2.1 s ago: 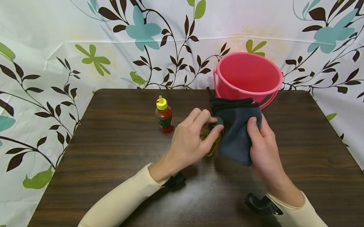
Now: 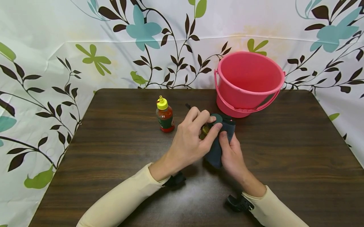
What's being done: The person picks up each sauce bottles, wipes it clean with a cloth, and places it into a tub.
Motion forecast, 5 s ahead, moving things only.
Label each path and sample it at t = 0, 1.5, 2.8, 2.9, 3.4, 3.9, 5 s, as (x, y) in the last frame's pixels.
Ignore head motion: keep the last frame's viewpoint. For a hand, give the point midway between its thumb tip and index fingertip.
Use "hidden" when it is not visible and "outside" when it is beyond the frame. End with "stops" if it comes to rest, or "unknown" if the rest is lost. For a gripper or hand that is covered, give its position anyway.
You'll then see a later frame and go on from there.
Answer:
dark blue-gray cloth: (220, 143) (216, 153) (223, 140) (225, 137) (234, 128) (235, 129) (232, 135)
right hand: (212, 129) (209, 133) (219, 122) (220, 121) (234, 112) (236, 115) (228, 122)

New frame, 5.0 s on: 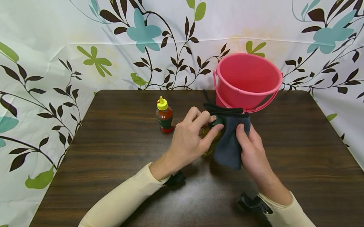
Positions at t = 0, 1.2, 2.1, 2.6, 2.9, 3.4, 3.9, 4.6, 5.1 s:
dark blue-gray cloth: (231, 135) (220, 142) (216, 156) (217, 155) (218, 153) (222, 146) (232, 133) (239, 130) (236, 134)
right hand: (227, 122) (214, 129) (211, 139) (212, 137) (214, 134) (218, 128) (232, 118) (242, 117) (237, 122)

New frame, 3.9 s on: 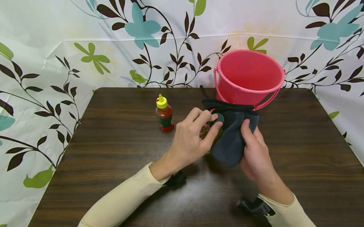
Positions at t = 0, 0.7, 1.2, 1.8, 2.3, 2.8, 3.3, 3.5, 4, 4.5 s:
dark blue-gray cloth: (233, 132) (240, 129) (237, 133) (237, 132) (229, 136) (221, 135) (220, 140) (219, 143) (216, 156) (217, 155)
right hand: (233, 117) (243, 116) (238, 121) (237, 119) (227, 124) (217, 125) (215, 129) (215, 133) (213, 138) (213, 137)

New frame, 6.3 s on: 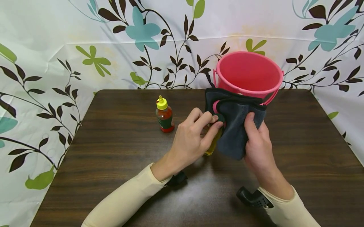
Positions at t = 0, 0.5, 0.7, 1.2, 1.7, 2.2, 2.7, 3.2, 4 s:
dark blue-gray cloth: (235, 122) (234, 126) (233, 128) (228, 130) (224, 131) (222, 133) (221, 138) (218, 151) (218, 155)
right hand: (237, 111) (234, 115) (231, 117) (225, 117) (216, 122) (216, 127) (215, 131) (215, 138) (214, 138)

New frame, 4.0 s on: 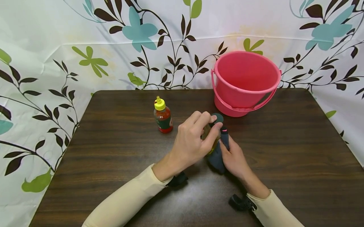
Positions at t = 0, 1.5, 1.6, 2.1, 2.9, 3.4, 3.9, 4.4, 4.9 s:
dark blue-gray cloth: (217, 155) (233, 121) (236, 120) (237, 125) (230, 131) (224, 132) (221, 136) (221, 139) (217, 154)
right hand: (212, 138) (236, 110) (239, 108) (239, 113) (225, 121) (216, 124) (215, 128) (215, 131) (213, 140)

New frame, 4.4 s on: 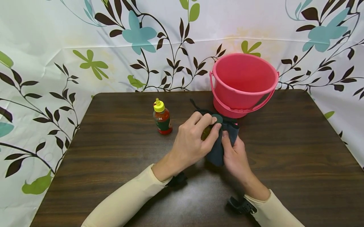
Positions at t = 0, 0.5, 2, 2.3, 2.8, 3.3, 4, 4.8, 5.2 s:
dark blue-gray cloth: (220, 140) (216, 155) (221, 147) (223, 137) (230, 123) (234, 120) (233, 117) (224, 127) (221, 133)
right hand: (214, 132) (212, 141) (214, 130) (218, 124) (230, 113) (234, 110) (232, 107) (220, 115) (222, 121)

